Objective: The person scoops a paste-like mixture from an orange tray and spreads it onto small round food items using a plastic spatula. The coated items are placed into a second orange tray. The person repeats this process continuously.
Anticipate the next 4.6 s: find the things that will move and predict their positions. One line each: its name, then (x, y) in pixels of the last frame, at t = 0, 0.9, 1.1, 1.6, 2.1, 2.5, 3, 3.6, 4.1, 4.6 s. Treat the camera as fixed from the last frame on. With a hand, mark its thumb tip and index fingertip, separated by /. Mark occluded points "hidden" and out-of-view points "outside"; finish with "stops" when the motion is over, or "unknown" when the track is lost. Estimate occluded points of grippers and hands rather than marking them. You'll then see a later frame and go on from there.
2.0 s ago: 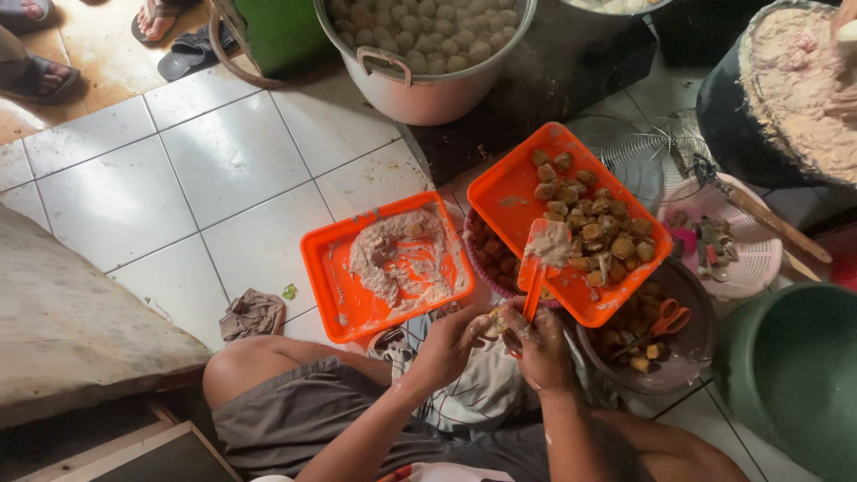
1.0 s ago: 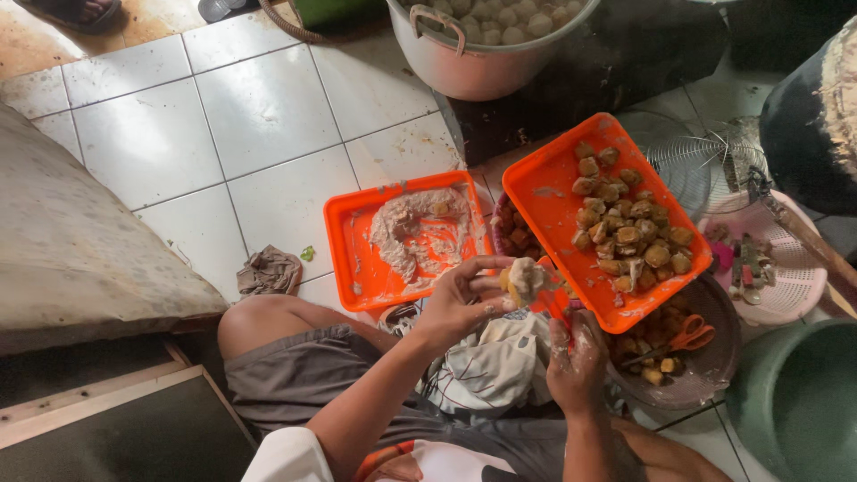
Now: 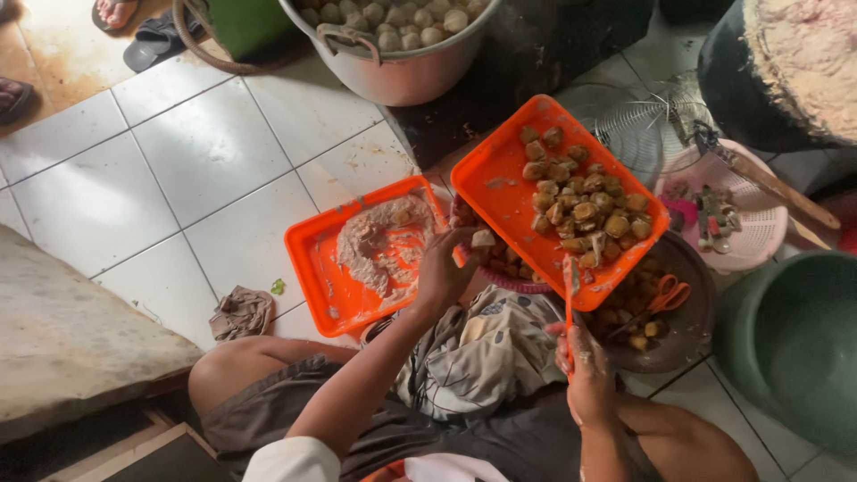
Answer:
orange plastic spatula: (569, 297) (598, 318) (591, 324) (440, 267) (440, 261) (401, 276) (415, 248) (441, 231) (445, 254) (477, 262)
fried tofu piece: (482, 241) (511, 181) stops
fried tofu piece: hidden hidden hidden (392, 319) (345, 317) (359, 311) (412, 294) (434, 285) (414, 240) (432, 245)
left hand: (480, 251)/(476, 232) (493, 248)/(490, 230) (492, 250)/(490, 235) (381, 317)/(389, 311) (336, 315)/(341, 310) (368, 317)/(354, 293) (411, 303)/(403, 283) (414, 286)/(420, 286) (414, 231)/(417, 240) (421, 256)/(424, 232)
right hand: (576, 328)/(549, 330) (605, 339)/(571, 341) (601, 345)/(561, 347) (450, 285)/(448, 274) (439, 289)/(442, 289) (405, 280)/(401, 282) (409, 294)/(414, 289) (431, 278)/(430, 271) (467, 283)/(447, 289) (490, 286)/(491, 271)

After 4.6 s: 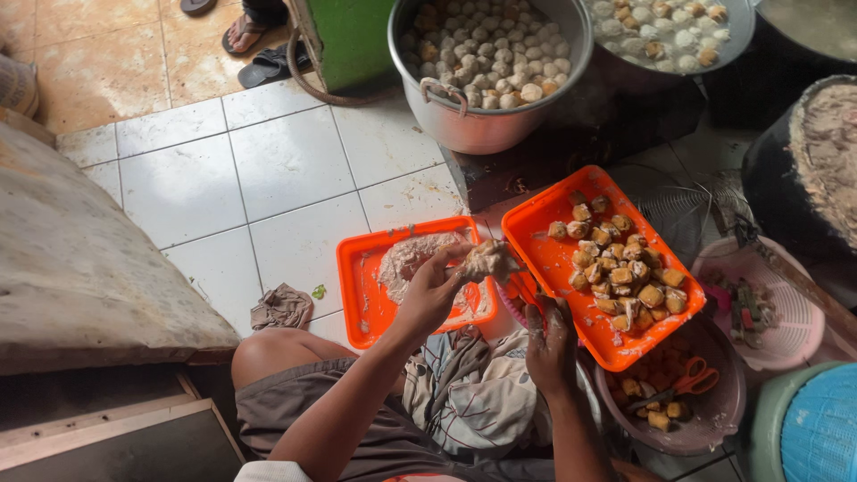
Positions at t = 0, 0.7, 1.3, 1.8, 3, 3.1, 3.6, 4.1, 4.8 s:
orange plastic spatula: (520, 284) (504, 289) (539, 316) (653, 355) (505, 297) (483, 290) (457, 271) (438, 253) (482, 278)
fried tofu piece: (482, 261) (470, 271) (459, 249) (579, 227) (560, 242) stops
fried tofu piece: hidden hidden hidden hidden (390, 261) (369, 264) (394, 315) (409, 306) (464, 318)
left hand: (474, 266)/(478, 248) (462, 277)/(464, 250) (469, 258)/(466, 243) (572, 229)/(570, 202) (391, 273)/(390, 259) (370, 270)/(367, 260) (390, 320)/(394, 310) (402, 304)/(405, 305) (446, 313)/(445, 296)
right hand: (530, 307)/(530, 296) (528, 318)/(534, 306) (552, 340)/(524, 353) (653, 389)/(619, 389) (510, 325)/(503, 316) (491, 320)/(489, 301) (456, 285)/(458, 278) (443, 265)/(440, 262) (467, 309)/(469, 290)

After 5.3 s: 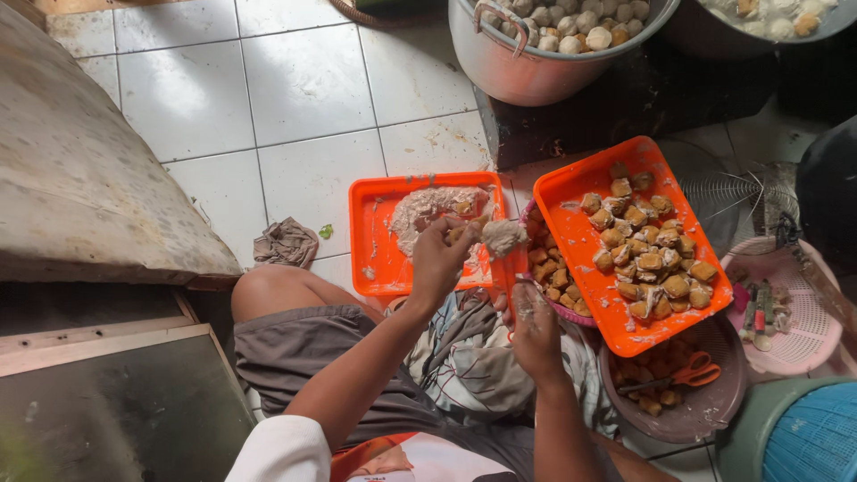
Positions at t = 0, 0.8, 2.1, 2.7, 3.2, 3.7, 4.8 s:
orange plastic spatula: (508, 262) (546, 275) (689, 361) (708, 365) (582, 282) (577, 271) (563, 277)
fried tofu piece: (470, 232) (516, 247) hidden hidden hidden hidden hidden
fried tofu piece: hidden hidden hidden hidden (538, 295) (529, 286) (545, 254)
left hand: (475, 226)/(471, 231) (508, 275)/(508, 234) (562, 273)/(557, 267) (564, 276)/(560, 271) (529, 286)/(533, 290) (522, 282)/(524, 276) (526, 285)/(549, 253)
right hand: (520, 288)/(504, 303) (542, 289)/(562, 262) (692, 373)/(647, 359) (704, 384)/(664, 366) (537, 301)/(536, 290) (541, 298)/(533, 288) (571, 299)/(552, 289)

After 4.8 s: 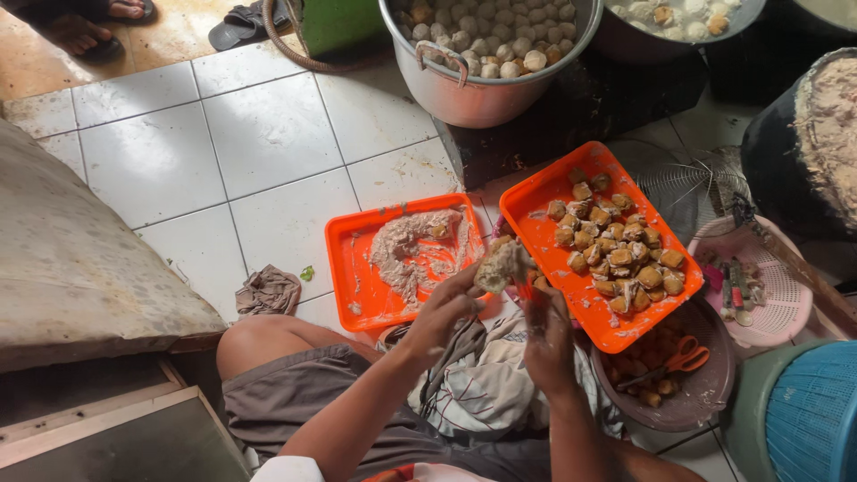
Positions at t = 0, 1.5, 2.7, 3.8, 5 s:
orange plastic spatula: (520, 281) (636, 346) (459, 286) (469, 255) (519, 286)
fried tofu piece: hidden hidden (388, 279) (455, 286) (490, 268)
left hand: (483, 295)/(501, 260) (520, 282)/(525, 273) (385, 280)/(384, 269) (448, 287)/(455, 284) (477, 298)/(481, 276)
right hand: (529, 301)/(513, 294) (639, 370)/(615, 362) (474, 310)/(470, 304) (451, 292)/(458, 279) (529, 307)/(534, 295)

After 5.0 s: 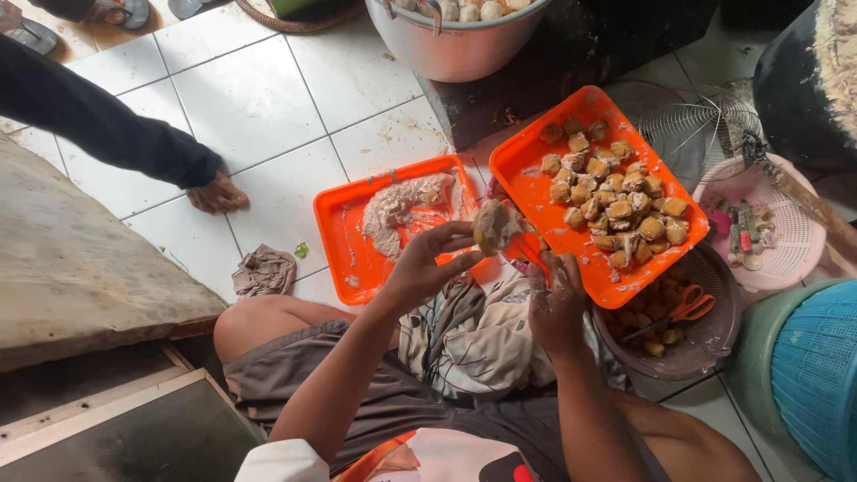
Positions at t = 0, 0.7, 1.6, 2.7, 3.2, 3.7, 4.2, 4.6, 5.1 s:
orange plastic spatula: (522, 244) (619, 280) (643, 305) (543, 247) (571, 239) (523, 266) (542, 283) (591, 291) (655, 318)
fried tofu piece: (490, 226) (559, 148) hidden hidden hidden hidden hidden hidden hidden
fried tofu piece: hidden hidden hidden (501, 276) (505, 285) (503, 257) (511, 258) (515, 234) hidden
left hand: (477, 258)/(481, 236) (570, 157)/(549, 146) (535, 269)/(528, 248) (503, 284)/(498, 268) (497, 286)/(507, 283) (494, 264)/(497, 249) (508, 276)/(504, 245) (527, 238)/(526, 234) (530, 258)/(531, 252)
right hand: (533, 265)/(538, 252) (619, 314)/(596, 309) (646, 333)/(611, 329) (505, 286)/(513, 283) (531, 281)/(533, 279) (532, 295)/(510, 298) (543, 301)/(550, 297) (594, 319)/(581, 314) (652, 340)/(621, 336)

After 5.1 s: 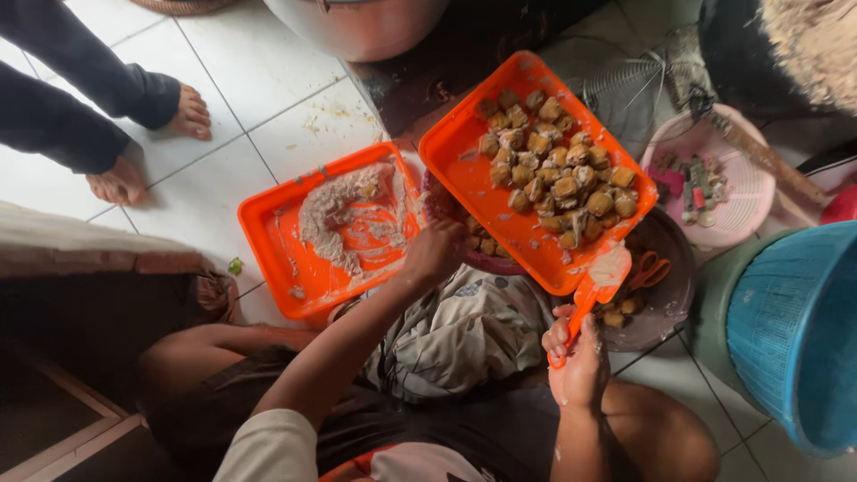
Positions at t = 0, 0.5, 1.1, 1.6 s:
orange plastic spatula: (593, 292) (580, 291) (381, 243) (314, 231)
fried tofu piece: hidden hidden (300, 314) (312, 329)
left hand: (467, 238)/(469, 231) (477, 221)/(473, 212) (300, 317)/(291, 314) (312, 333)/(300, 333)
right hand: (591, 316)/(561, 314) (585, 317)/(550, 318) (385, 253)/(390, 253) (318, 240)/(314, 246)

